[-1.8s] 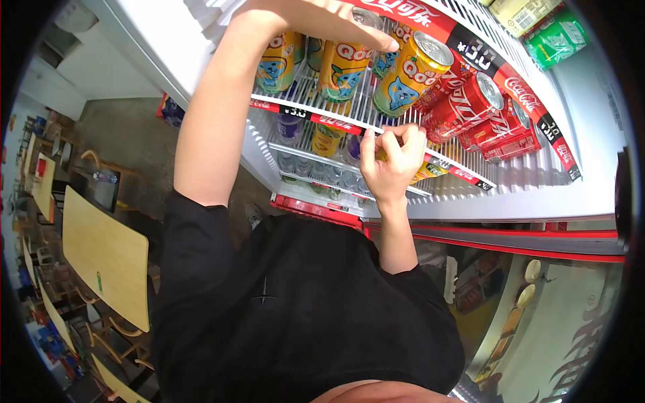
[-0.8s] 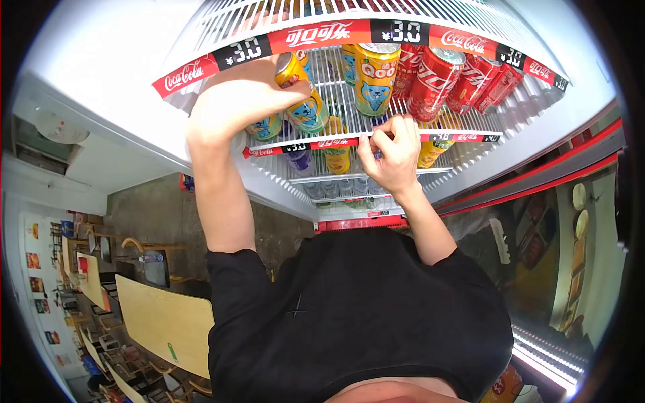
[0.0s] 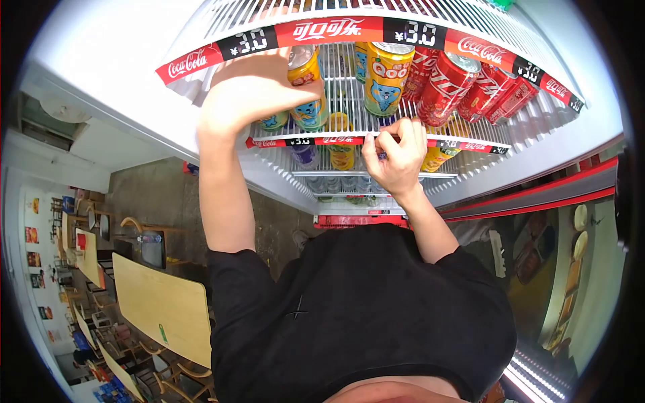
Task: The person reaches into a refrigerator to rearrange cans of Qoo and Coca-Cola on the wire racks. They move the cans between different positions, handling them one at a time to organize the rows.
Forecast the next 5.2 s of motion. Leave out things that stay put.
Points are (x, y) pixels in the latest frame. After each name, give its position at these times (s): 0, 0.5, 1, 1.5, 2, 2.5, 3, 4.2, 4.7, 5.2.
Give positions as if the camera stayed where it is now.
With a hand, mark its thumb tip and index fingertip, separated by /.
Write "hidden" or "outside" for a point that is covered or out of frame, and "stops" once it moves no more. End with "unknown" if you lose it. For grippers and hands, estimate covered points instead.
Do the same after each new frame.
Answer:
left hand: (327, 94)/(283, 70) (289, 32)/(289, 29) (316, 37)/(313, 16) (313, 51)/(301, 28) (321, 46)/(309, 29) (317, 41)/(305, 33) (320, 44)/(299, 32) (321, 46)/(307, 27) (324, 42)/(305, 36) (320, 43)/(305, 32)

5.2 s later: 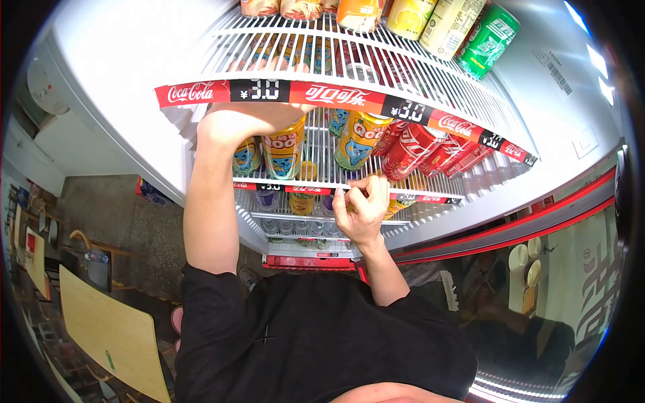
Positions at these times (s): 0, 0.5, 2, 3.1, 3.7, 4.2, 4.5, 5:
left hand: (311, 96)/(298, 82) (309, 98)/(294, 82) (309, 99)/(293, 82) (311, 96)/(299, 80) (309, 96)/(295, 76) (299, 106)/(296, 72) (312, 95)/(297, 79) (306, 100)/(294, 80)

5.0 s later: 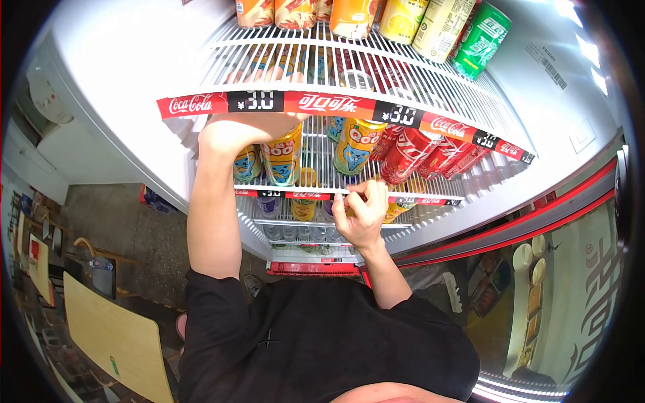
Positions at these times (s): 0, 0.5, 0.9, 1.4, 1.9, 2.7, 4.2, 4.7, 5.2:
yellow Qoo can: (358, 146) (358, 146) (358, 146) (358, 146) (352, 145) (317, 146) stops
yellow Qoo can: (336, 128) (336, 128) (336, 128) (336, 128) (336, 128) (336, 128) (319, 96) (317, 95) hidden
left hand: (303, 107)/(291, 89) (306, 110)/(297, 86) (305, 110)/(296, 79) (361, 127)/(350, 107) (369, 141)/(344, 117) (297, 104)/(299, 91) (275, 83)/(282, 71) (272, 86)/(278, 74) (319, 127)/(329, 123)

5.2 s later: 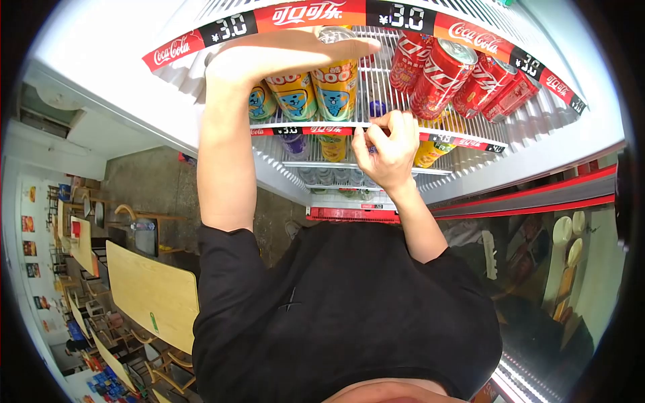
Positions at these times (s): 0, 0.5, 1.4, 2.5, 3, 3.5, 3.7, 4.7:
red Coca-Cola can: (441, 80) (441, 80) (441, 80) (396, 79) (383, 81) (383, 81) (383, 82) (378, 80)
red Coca-Cola can: (409, 62) (409, 62) (409, 62) hidden hidden hidden hidden (443, 66)
left hand: (326, 53)/(342, 50) (305, 41)/(315, 31) (338, 37)/(347, 24) (360, 49)/(371, 31) (360, 49)/(372, 31) (364, 51)/(374, 32) (364, 50)/(375, 31) (356, 55)/(362, 30)
right hand: (359, 130)/(371, 138) (359, 132)/(370, 138) (359, 132)/(370, 136) (376, 111)/(415, 74) (422, 78)/(446, 61) (420, 66)/(427, 48) (413, 70)/(420, 49) (413, 77)/(419, 65)

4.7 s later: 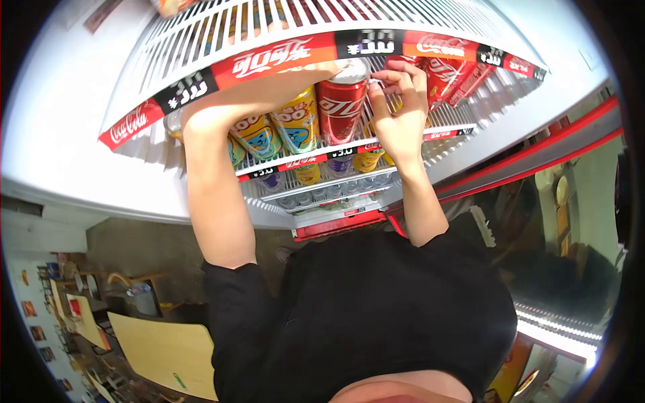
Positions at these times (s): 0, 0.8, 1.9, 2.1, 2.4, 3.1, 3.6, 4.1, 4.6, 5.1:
red Coca-Cola can: (401, 69) (401, 61) (388, 95) stops
red Coca-Cola can: (442, 82) (442, 82) (442, 82) (442, 82) (442, 82) (427, 77) hidden hidden hidden hidden
left hand: (316, 82)/(314, 51) (323, 69)/(305, 52) (321, 73)/(300, 48) (322, 72)/(301, 49) (323, 71)/(301, 50) (329, 69)/(304, 52) (323, 79)/(297, 56) (328, 67)/(302, 49) (303, 63)/(285, 40) (308, 62)/(288, 36)
right hand: (375, 88)/(378, 74) (373, 81)/(382, 49) (382, 137)/(370, 112) (379, 143)/(370, 117) (420, 119)/(428, 102) (408, 89)/(433, 70) (395, 80)/(387, 63) (393, 90)/(385, 78) (412, 80)/(427, 59) (403, 73)/(417, 51)

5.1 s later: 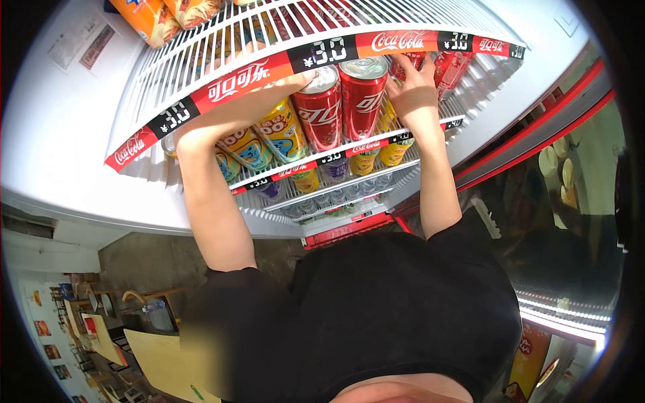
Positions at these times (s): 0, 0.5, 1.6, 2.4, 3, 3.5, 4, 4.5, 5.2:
red Coca-Cola can: (406, 68) (401, 70) (403, 89) stops
left hand: (284, 76)/(266, 54) (297, 77)/(275, 54) (302, 89)/(285, 56) (304, 76)/(280, 53) (303, 81)/(277, 58) (298, 80)/(278, 58) (283, 76)/(273, 59) (294, 130)/(287, 99) (305, 214)/(294, 199)
right hand: (384, 74)/(395, 50) (380, 83)/(385, 62) (391, 137)/(392, 112) (433, 74)/(465, 60) (414, 64)/(408, 51) (419, 67)/(396, 64) (411, 71)/(392, 66) (415, 76)/(405, 67) (408, 146)/(422, 142)

